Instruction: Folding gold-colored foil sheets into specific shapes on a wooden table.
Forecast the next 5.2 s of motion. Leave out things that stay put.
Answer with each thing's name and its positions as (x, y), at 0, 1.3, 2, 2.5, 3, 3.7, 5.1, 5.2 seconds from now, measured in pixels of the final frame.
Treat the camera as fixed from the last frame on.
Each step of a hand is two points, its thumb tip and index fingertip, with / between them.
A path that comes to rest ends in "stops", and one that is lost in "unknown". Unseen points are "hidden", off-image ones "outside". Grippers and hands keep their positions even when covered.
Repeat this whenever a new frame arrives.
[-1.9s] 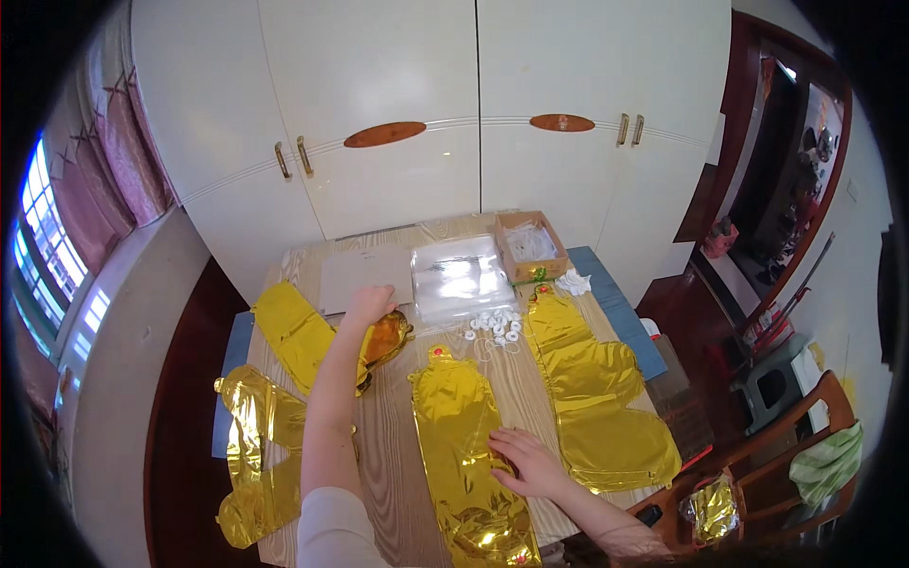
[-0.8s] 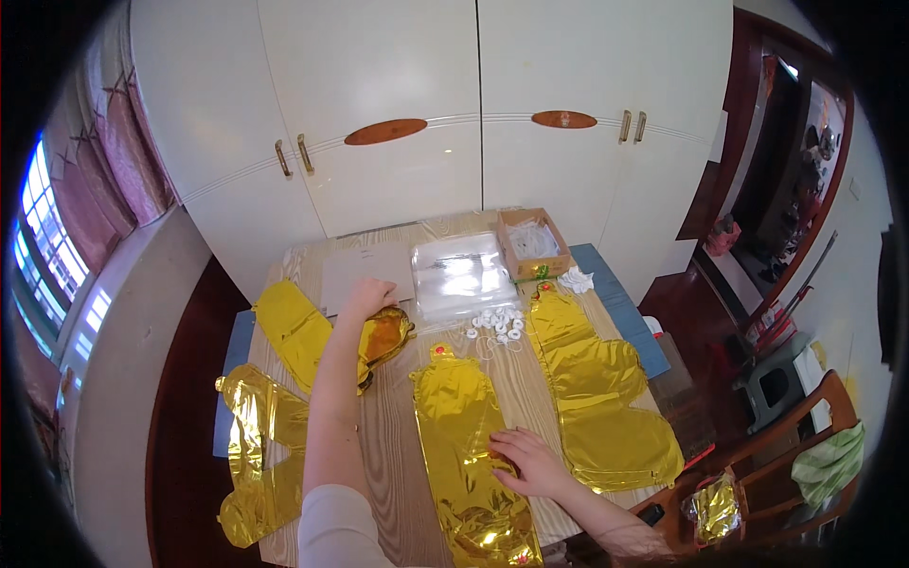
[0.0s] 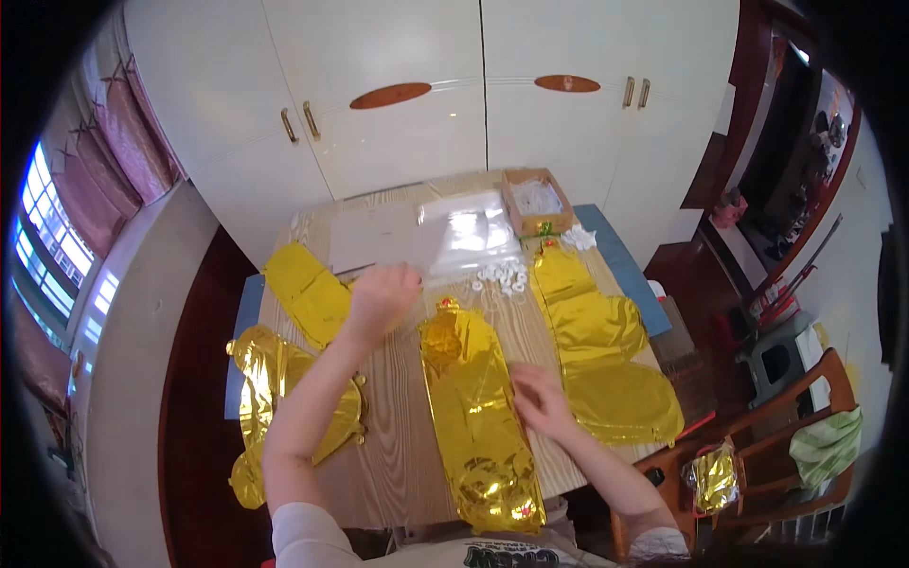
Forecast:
long gold foil balloon: (477, 415) (477, 415) (477, 415) (477, 415) (477, 415) (477, 415) (477, 433) (466, 392)
cardboard insert card printed FALL: (423, 281) (464, 386) (466, 389) (464, 390) stops
left hand: (409, 286)/(406, 281) (446, 422)/(459, 404) (454, 436)/(468, 416) (453, 433)/(468, 416) (450, 429)/(468, 416) (451, 428)/(468, 417) (446, 426)/(459, 412) (436, 425)/(447, 407)
right hand: (512, 400)/(513, 374) (502, 404)/(496, 383) (498, 423)/(501, 390) (499, 415)/(498, 388) unknown

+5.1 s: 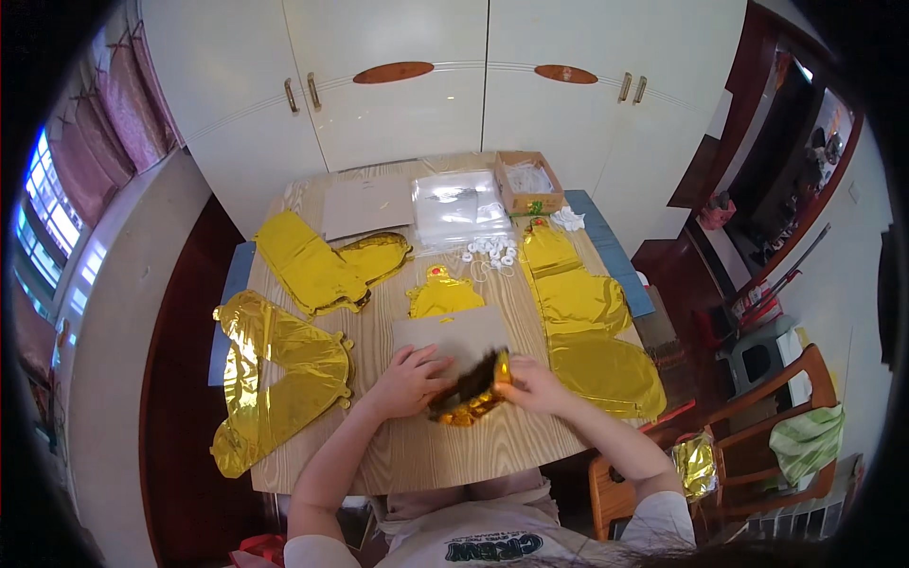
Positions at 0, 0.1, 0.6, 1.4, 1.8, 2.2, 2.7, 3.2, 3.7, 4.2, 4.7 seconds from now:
long gold foil balloon: (466, 395) (455, 357) (454, 356) (451, 402) (453, 402) (451, 416) stops
cardboard insert card printed FALL: (450, 348) (448, 351) (453, 354) (449, 407) (449, 408) (450, 424) (449, 430) stops
left hand: (433, 393)/(447, 380) (423, 392)/(435, 375) (423, 389)/(442, 370) (441, 458)/(421, 451) (426, 449)/(418, 447) (423, 464)/(413, 461) (502, 508)/(488, 471) (478, 502)/(462, 468) (472, 502)/(466, 466) (472, 503)/(427, 459) (504, 506)/(490, 454)
right hand: (499, 388)/(491, 381) (494, 369)/(500, 372) (490, 402)/(500, 341) (490, 443)/(499, 399) (492, 445)/(501, 400) (490, 471)/(499, 421) (493, 460)/(500, 424) (493, 461)/(499, 422) (495, 442)/(497, 408) (496, 439)/(490, 414) (494, 438)/(491, 401)

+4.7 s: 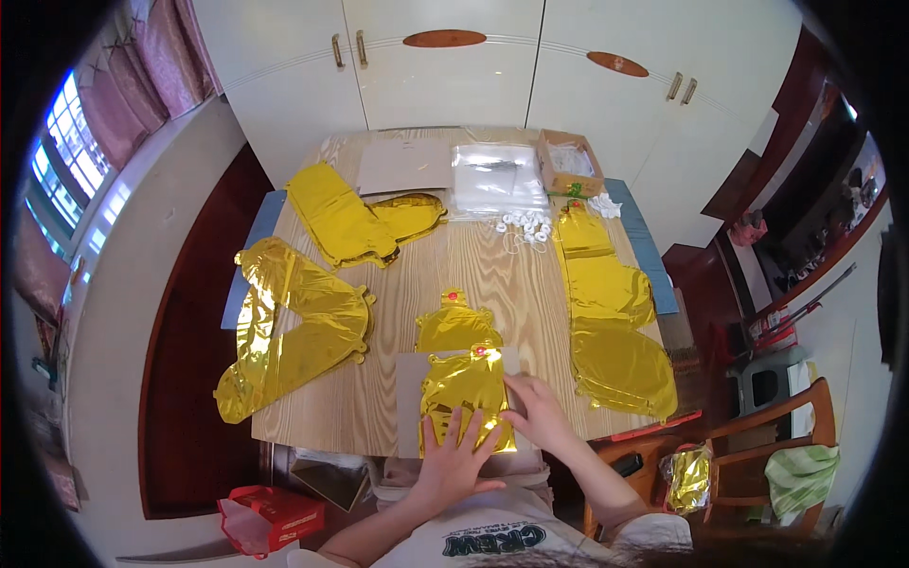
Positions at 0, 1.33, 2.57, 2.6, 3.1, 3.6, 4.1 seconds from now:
long gold foil balloon: (462, 386) (460, 381) (465, 383) (465, 380) (468, 375) (470, 349) (470, 349)
cardboard insert card printed FALL: (460, 400) (460, 401) (507, 284) (516, 270) (538, 340) (477, 444) (469, 429)
left hand: (504, 485)/(498, 429) (499, 489)/(496, 430) (499, 487)/(502, 432) (500, 487)/(502, 433) (499, 480)/(499, 425) (393, 436)/(385, 407) (485, 468)/(485, 425)
right hand: (504, 414)/(508, 375) (494, 428)/(487, 397) (574, 284)/(572, 286) (589, 274)/(586, 274) (617, 355)/(614, 341) (537, 494)/(530, 492) (518, 461)/(515, 449)

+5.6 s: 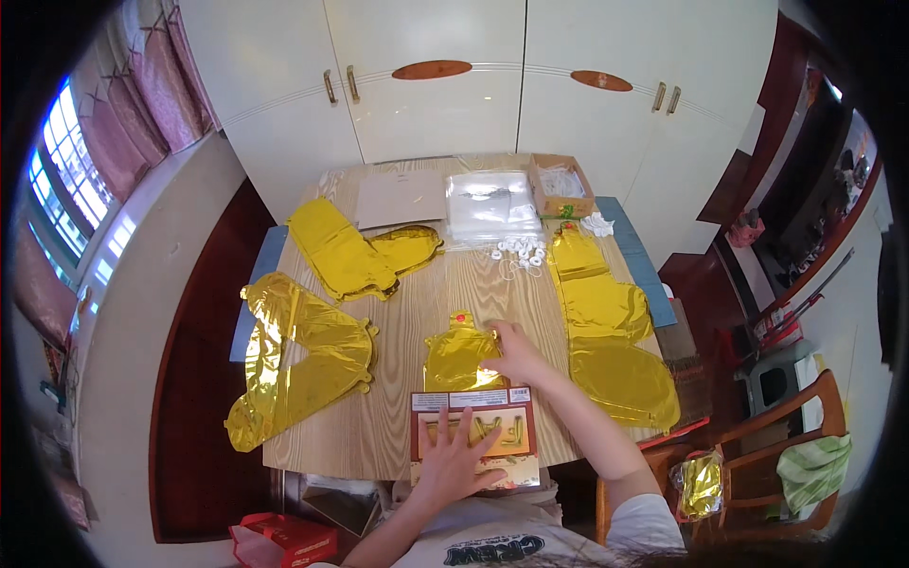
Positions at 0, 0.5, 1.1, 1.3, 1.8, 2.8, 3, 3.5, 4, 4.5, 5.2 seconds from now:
long gold foil balloon: (463, 362) (465, 363) (463, 362) (463, 362) (464, 398) (466, 425) (474, 428) (479, 425) (477, 409) (475, 410) (465, 410)
right hand: (483, 365)/(491, 322) (480, 356)/(483, 339) (487, 376)/(491, 359) (490, 378)/(492, 365) (496, 400)/(485, 391) (506, 423)/(487, 409) (503, 424)/(489, 412) (496, 485)/(488, 433) (505, 472)/(496, 425) (491, 401)/(489, 373) (488, 407)/(494, 376)

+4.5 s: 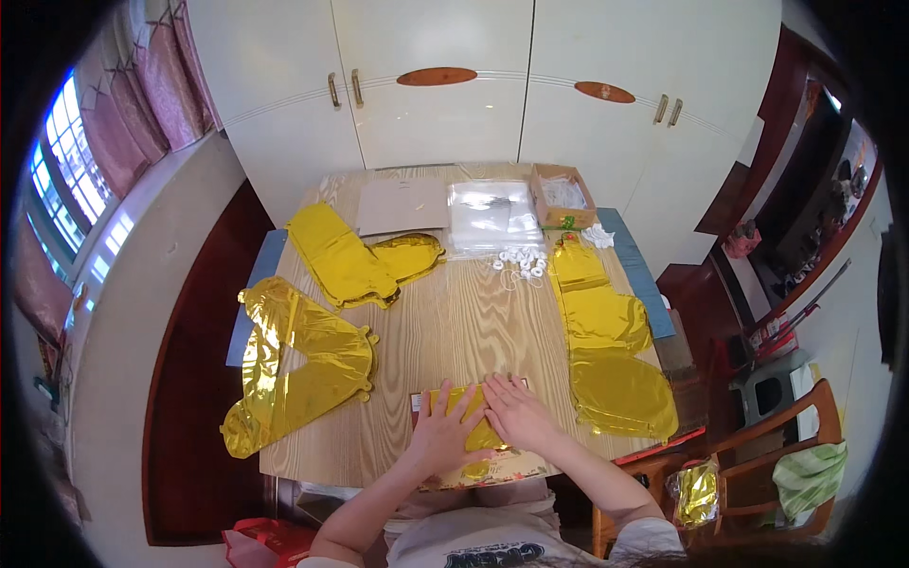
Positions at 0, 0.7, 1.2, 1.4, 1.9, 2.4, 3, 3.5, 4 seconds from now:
long gold foil balloon: (476, 420) (465, 421) stops
left hand: (491, 454)/(483, 403) (462, 449)/(435, 395) (466, 403)/(469, 367) (483, 417)/(496, 382) (475, 415)/(497, 388) (478, 412)/(498, 388) (478, 408)/(499, 387) (479, 411)/(500, 388) (481, 418)/(501, 394)
right hand: (490, 411)/(488, 383) (487, 417)/(493, 387) (481, 435)/(492, 388) (480, 437)/(496, 387) (478, 463)/(489, 421) (486, 436)/(488, 418) (472, 443)/(479, 422) (482, 436)/(479, 427) (478, 486)/(481, 444)

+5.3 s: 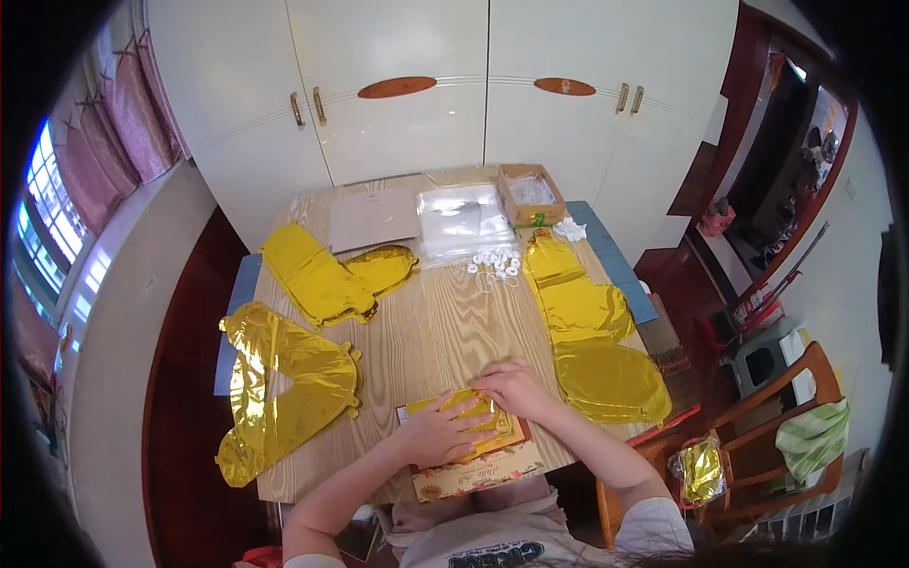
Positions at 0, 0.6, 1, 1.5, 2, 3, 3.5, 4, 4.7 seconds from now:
cardboard insert card printed FALL: (467, 442) (467, 442) (467, 442) (467, 442) (467, 442) (467, 442) (473, 444) (599, 434) (584, 380)
left hand: (472, 449)/(494, 431) (473, 454)/(492, 427) (471, 432)/(481, 406) (473, 437)/(477, 398) (473, 437)/(470, 394) (463, 419)/(460, 379) (467, 420)/(475, 390) unknown
right hand: (486, 393)/(476, 383) (495, 414)/(482, 392) (499, 423)/(483, 392) (490, 424)/(482, 390) (479, 435)/(485, 386) (478, 435)/(482, 386) (489, 494)/(476, 483) (630, 458)/(636, 455) (496, 418)/(488, 390)

